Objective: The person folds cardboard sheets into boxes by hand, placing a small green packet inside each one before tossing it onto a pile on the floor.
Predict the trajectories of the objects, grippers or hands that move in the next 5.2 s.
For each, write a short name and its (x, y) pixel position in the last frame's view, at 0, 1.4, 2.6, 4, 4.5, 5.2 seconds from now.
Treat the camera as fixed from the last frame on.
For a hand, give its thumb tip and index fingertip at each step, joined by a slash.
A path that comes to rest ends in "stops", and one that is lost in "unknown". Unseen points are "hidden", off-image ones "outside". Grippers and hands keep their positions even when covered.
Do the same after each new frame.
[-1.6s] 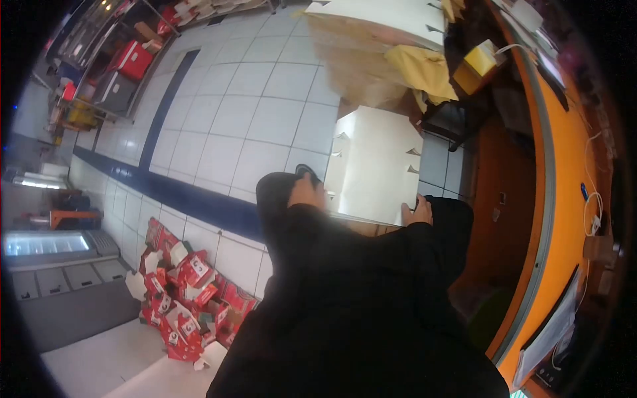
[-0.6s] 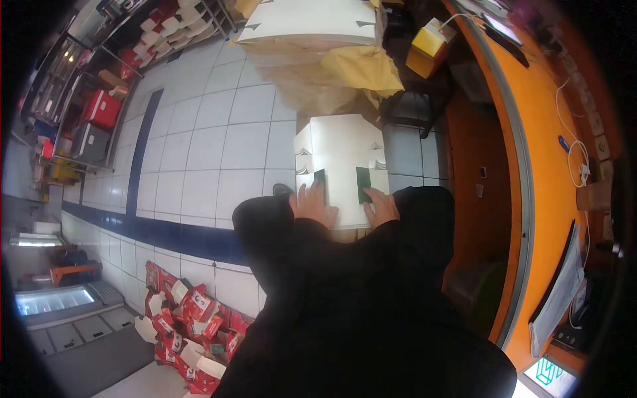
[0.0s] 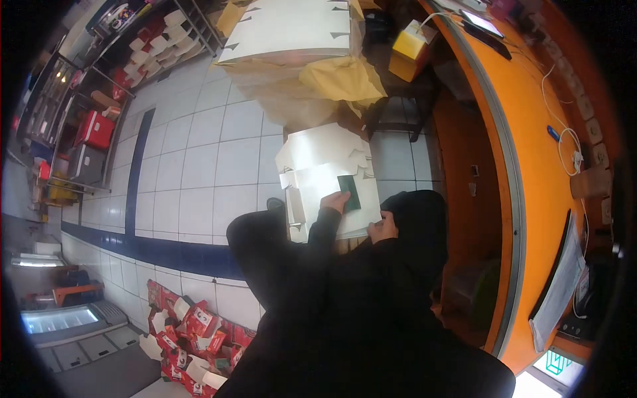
white and red cardboard box blank: (326, 184) (308, 202) (326, 191) (334, 202) (332, 205) (333, 210)
left hand: (350, 190)/(349, 192) (303, 206)/(306, 209) (301, 196)/(305, 194) (335, 205)/(325, 208) (356, 199)/(355, 204) (352, 200)/(351, 202)
right hand: (370, 221)/(380, 208) (364, 211)/(365, 204) (334, 227)/(337, 221) (374, 183)/(380, 183) (364, 193)/(370, 195) (367, 200)/(372, 198)

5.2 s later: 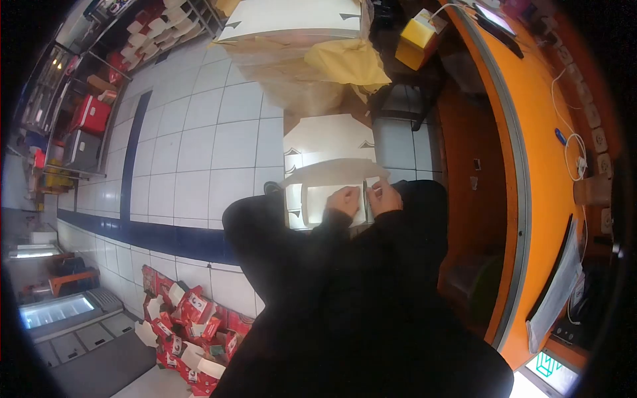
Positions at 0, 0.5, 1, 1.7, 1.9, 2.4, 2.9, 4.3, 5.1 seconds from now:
white and red cardboard box blank: (333, 197) (333, 189) (129, 330) hidden hidden hidden hidden hidden hidden
white and red cardboard box blank: (329, 141) (329, 141) (329, 141) (329, 141) (333, 171) (333, 173) (334, 164) (331, 172) (331, 175)
left hand: (354, 188)/(353, 190) (307, 223)/(305, 224) (173, 328)/(158, 330) (290, 197)/(278, 192) (296, 201)/(285, 192) (294, 201)/(284, 192) (288, 194)/(288, 184) (299, 194)/(291, 185) (307, 221)/(298, 218)
right hand: (370, 189)/(375, 187) (356, 216)/(365, 213) (339, 212)/(334, 181) (366, 200)/(381, 185) (368, 195)/(382, 184) (371, 193)/(382, 188) (369, 189)/(383, 180) (367, 189)/(376, 176) (364, 212)/(367, 206)

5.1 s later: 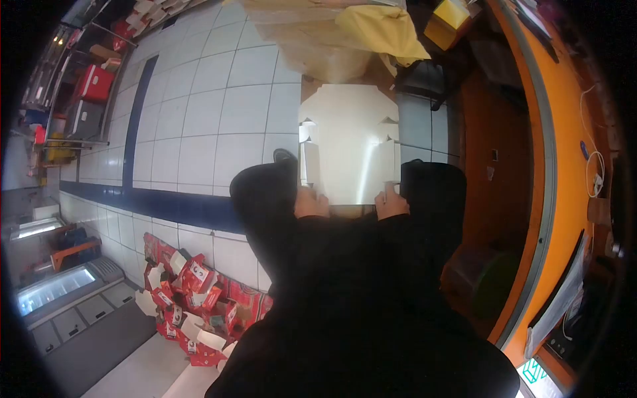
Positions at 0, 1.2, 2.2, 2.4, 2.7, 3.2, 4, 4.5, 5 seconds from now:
white and red cardboard box blank: (349, 147) (350, 146) (346, 148) (345, 148) (345, 148) (345, 163) (343, 147) (347, 144) (349, 146)
left hand: (321, 195)/(312, 191) (334, 204)/(334, 201) (344, 187)/(338, 171) (345, 184)/(342, 163) (346, 196)/(344, 172) (342, 207)/(344, 168) (350, 200)/(350, 169) (317, 179)/(293, 167) (312, 183)/(301, 163)
right hand: (383, 191)/(387, 185) (360, 205)/(359, 202) (349, 127)/(353, 91) (349, 127)/(351, 92) (349, 123)/(350, 99) (350, 155)/(344, 149) (390, 140)/(403, 118) (387, 178)/(402, 160) (393, 173)/(400, 157)

